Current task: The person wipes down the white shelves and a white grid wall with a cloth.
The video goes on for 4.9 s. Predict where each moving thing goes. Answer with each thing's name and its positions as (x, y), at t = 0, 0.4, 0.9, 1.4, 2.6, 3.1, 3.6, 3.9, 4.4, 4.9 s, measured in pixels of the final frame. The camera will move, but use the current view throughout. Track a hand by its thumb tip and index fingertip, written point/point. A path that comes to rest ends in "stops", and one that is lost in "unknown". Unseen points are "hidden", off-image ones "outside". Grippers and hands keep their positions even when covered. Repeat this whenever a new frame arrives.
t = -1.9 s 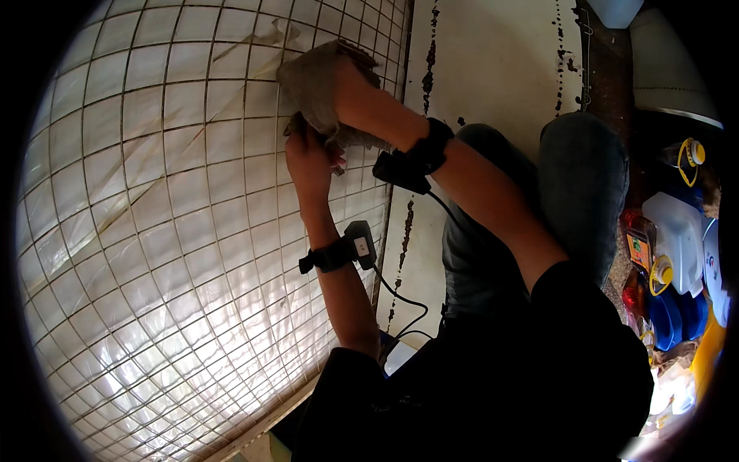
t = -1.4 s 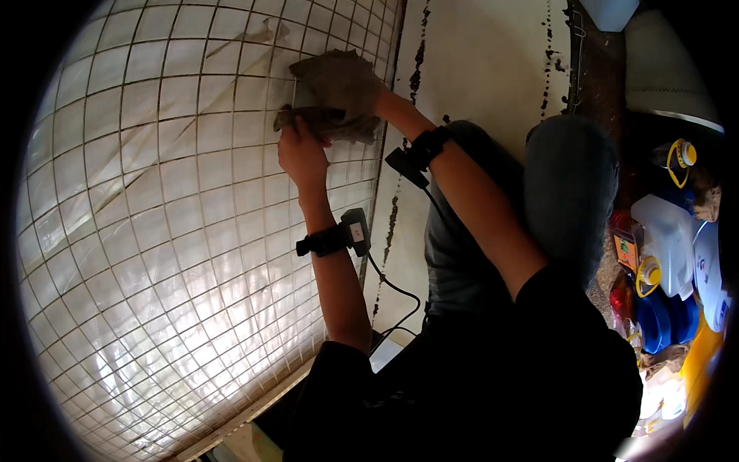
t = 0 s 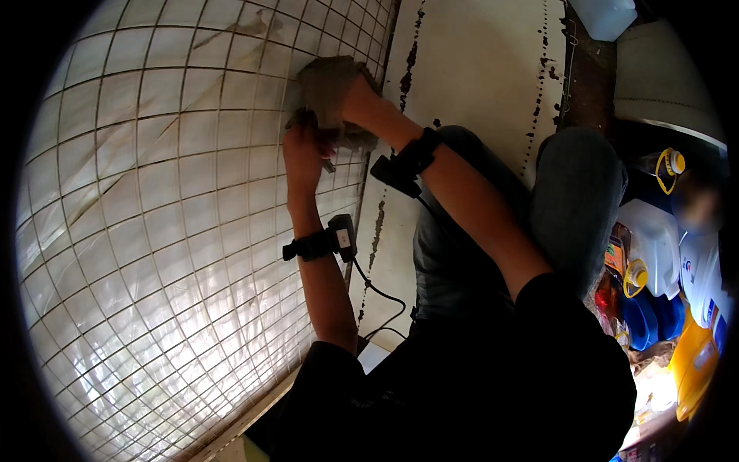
gray-brown cleaning cloth: (327, 95) (322, 91) (327, 95) (331, 94) (367, 90) (346, 97) (314, 100) (271, 119) (291, 99) (269, 102)
left hand: (312, 123)/(321, 126) (313, 126)/(324, 133) (313, 124)/(326, 131) (314, 125)/(324, 136) (343, 150)/(353, 148) (336, 122)/(342, 125) (285, 156)/(294, 138) (214, 165)/(221, 153) (230, 122)/(242, 148) (238, 119)/(239, 139)
right hand: (317, 100)/(319, 96) (321, 102)/(314, 87) (320, 102)/(321, 97) (325, 106)/(323, 95) (342, 90)/(344, 81) (339, 106)/(342, 98) (288, 122)/(275, 97) (251, 142)/(231, 115) (270, 137)/(249, 104) (258, 95)/(252, 84)

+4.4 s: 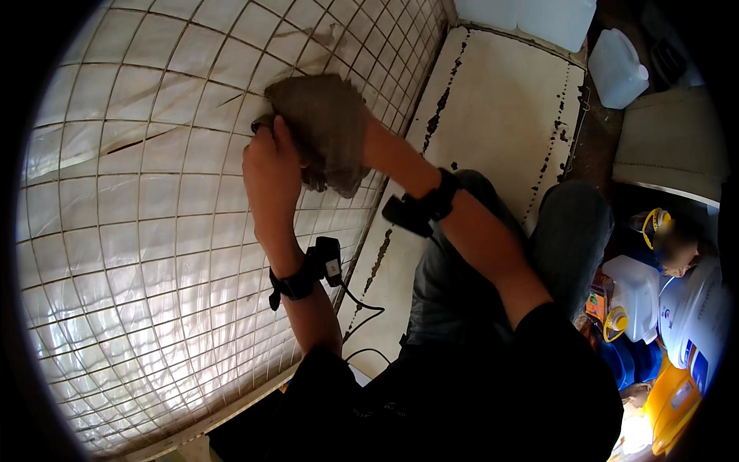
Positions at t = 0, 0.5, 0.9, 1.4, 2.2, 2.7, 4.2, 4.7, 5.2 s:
gray-brown cleaning cloth: (323, 125) (303, 123) (286, 130) (267, 142) (265, 108) (278, 109) (275, 114) (286, 111) (283, 104)
left hand: (269, 131)/(272, 159) (277, 131)/(270, 150) (273, 141)/(268, 149) (268, 173)/(271, 156) (233, 129)/(240, 133) (236, 105)/(243, 113) (237, 126)/(233, 133) (239, 123)/(237, 123) (244, 122)/(236, 117)
right hand: (295, 156)/(282, 120) (293, 115)/(289, 103) (297, 124)/(296, 112) (262, 140)/(262, 134) (242, 101)/(240, 86) (264, 96)/(260, 85) (259, 116)/(254, 100) (280, 112)/(254, 93) (257, 109)/(226, 89)

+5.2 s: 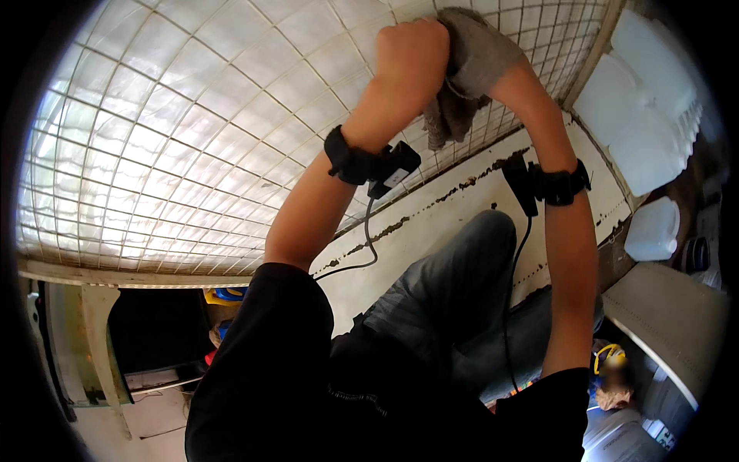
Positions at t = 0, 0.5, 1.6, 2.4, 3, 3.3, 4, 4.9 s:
gray-brown cleaning cloth: (469, 69) (414, 63) (411, 58) (415, 67) (432, 58) (442, 50) (459, 42) (468, 35)
left hand: (428, 52)/(425, 43) (416, 49)/(411, 36) (427, 52)/(424, 32) (400, 58)/(395, 35) (429, 60)/(417, 56) (435, 41)/(423, 54) (434, 36)/(438, 40) (479, 7)/(451, 5)
right hand: (450, 54)/(442, 20) (373, 12)/outside (347, 11)/(345, 21) (408, 36)/(410, 40) (439, 47)/(442, 45) (458, 53)/(462, 54) (465, 27)/(469, 23) (468, 18)/(472, 17)

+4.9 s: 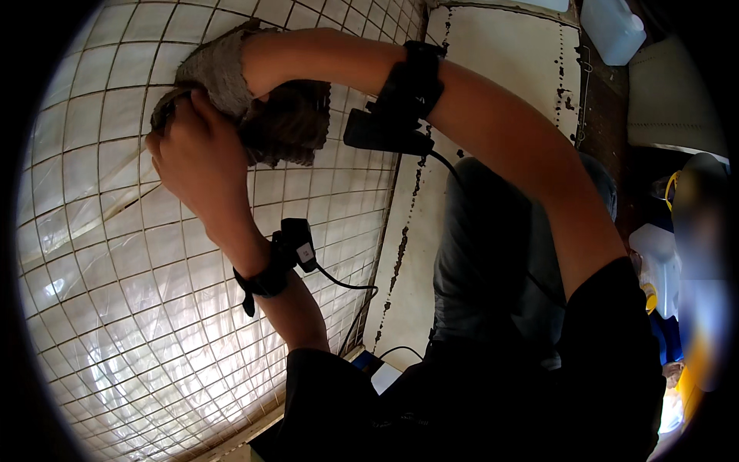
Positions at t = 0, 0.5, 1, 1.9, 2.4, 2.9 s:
gray-brown cleaning cloth: (240, 99) (251, 92) (246, 98) (255, 90) (250, 108) (369, 113)
left hand: (200, 95)/(197, 110) (207, 77)/(189, 107) (219, 120)/(205, 119) (218, 104)/(215, 113) (244, 133)/(231, 124) (370, 132)/(337, 124)
right hand: (228, 85)/(235, 74) (224, 81)/(233, 66) (238, 87)/(217, 78) (241, 88)/(228, 73) (264, 99)/(279, 104) (390, 92)/(412, 87)

